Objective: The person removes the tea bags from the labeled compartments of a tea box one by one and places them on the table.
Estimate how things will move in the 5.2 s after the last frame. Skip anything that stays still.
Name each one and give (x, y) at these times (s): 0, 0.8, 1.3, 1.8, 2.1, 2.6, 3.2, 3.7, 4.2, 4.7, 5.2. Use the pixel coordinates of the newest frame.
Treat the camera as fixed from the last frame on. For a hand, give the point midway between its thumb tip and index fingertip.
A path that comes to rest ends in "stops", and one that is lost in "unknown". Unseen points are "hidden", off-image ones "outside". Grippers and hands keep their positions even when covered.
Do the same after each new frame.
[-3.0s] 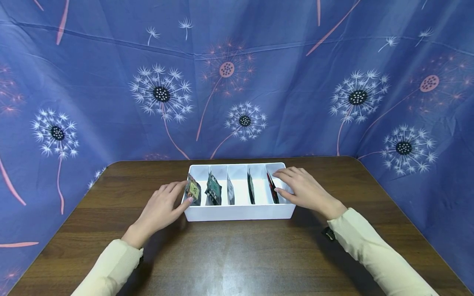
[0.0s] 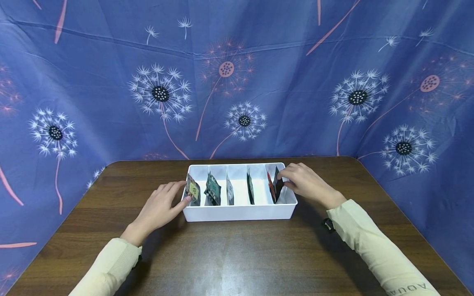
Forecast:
red and black tea bag: (278, 184) (279, 176) (283, 169) (290, 164) (296, 163) (304, 168) (308, 177) (308, 180) (307, 178) (305, 175) (302, 176)
right hand: (287, 183) (292, 171) (297, 162) (306, 156) (314, 157) (321, 162) (321, 171) (318, 172) (313, 169) (309, 168) (308, 167)

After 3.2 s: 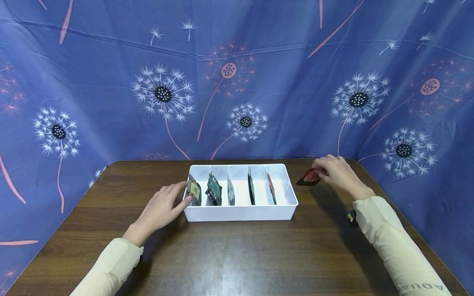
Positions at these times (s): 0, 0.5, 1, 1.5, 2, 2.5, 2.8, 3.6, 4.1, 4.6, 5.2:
right hand: (322, 172) (319, 173) (313, 170) (310, 169) (309, 169) (308, 171) (308, 171) (304, 167) (300, 170) (293, 175) (283, 181)

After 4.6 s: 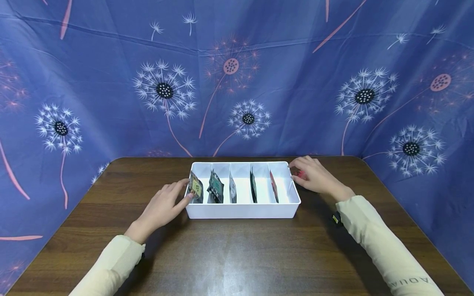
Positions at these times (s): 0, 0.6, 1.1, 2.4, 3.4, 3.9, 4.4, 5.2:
red and black tea bag: (275, 187) (275, 187) (275, 187) (275, 189) (278, 187) (278, 186) (279, 183) (282, 176)
right hand: (296, 173) (286, 179) (280, 183) (278, 187) (282, 185) (283, 185) (286, 184) (293, 172)

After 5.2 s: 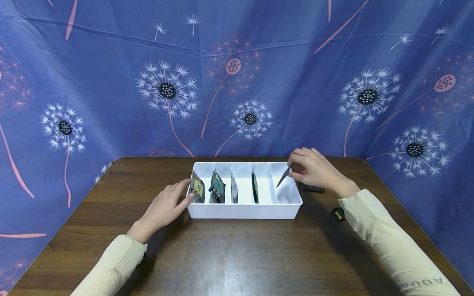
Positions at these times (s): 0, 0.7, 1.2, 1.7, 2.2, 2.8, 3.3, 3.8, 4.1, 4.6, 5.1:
red and black tea bag: (284, 176) (297, 164) (311, 165) (323, 173) (332, 178) (335, 179) (336, 176) (335, 174) (332, 175) stops
right hand: (294, 172) (312, 159) (328, 161) (338, 170) (347, 175) (349, 176) (348, 171) (346, 169) (344, 170) (342, 172) (343, 175)

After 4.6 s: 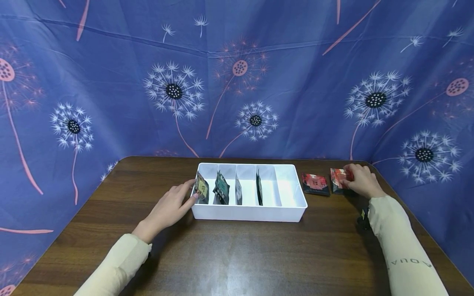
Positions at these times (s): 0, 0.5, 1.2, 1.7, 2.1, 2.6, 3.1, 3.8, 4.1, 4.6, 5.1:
red and black tea bag: (340, 180) (341, 182) (346, 188) stops
right hand: (349, 176) (349, 178) (348, 175) (338, 174) (326, 178) (314, 179) (302, 180) (284, 187) (275, 189) (267, 188) (266, 188)

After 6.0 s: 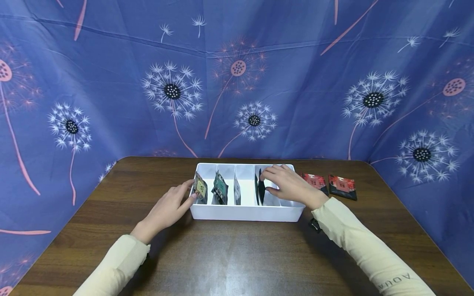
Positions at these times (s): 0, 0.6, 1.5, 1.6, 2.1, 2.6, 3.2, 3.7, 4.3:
dark green tea bag: (261, 187) (263, 187) (262, 186) (262, 186) (265, 181) (272, 172) (285, 160) (305, 158) (319, 172)
right hand: (268, 186) (271, 187) (268, 187) (268, 186) (272, 180) (281, 170) (296, 159) (316, 158) (331, 170)

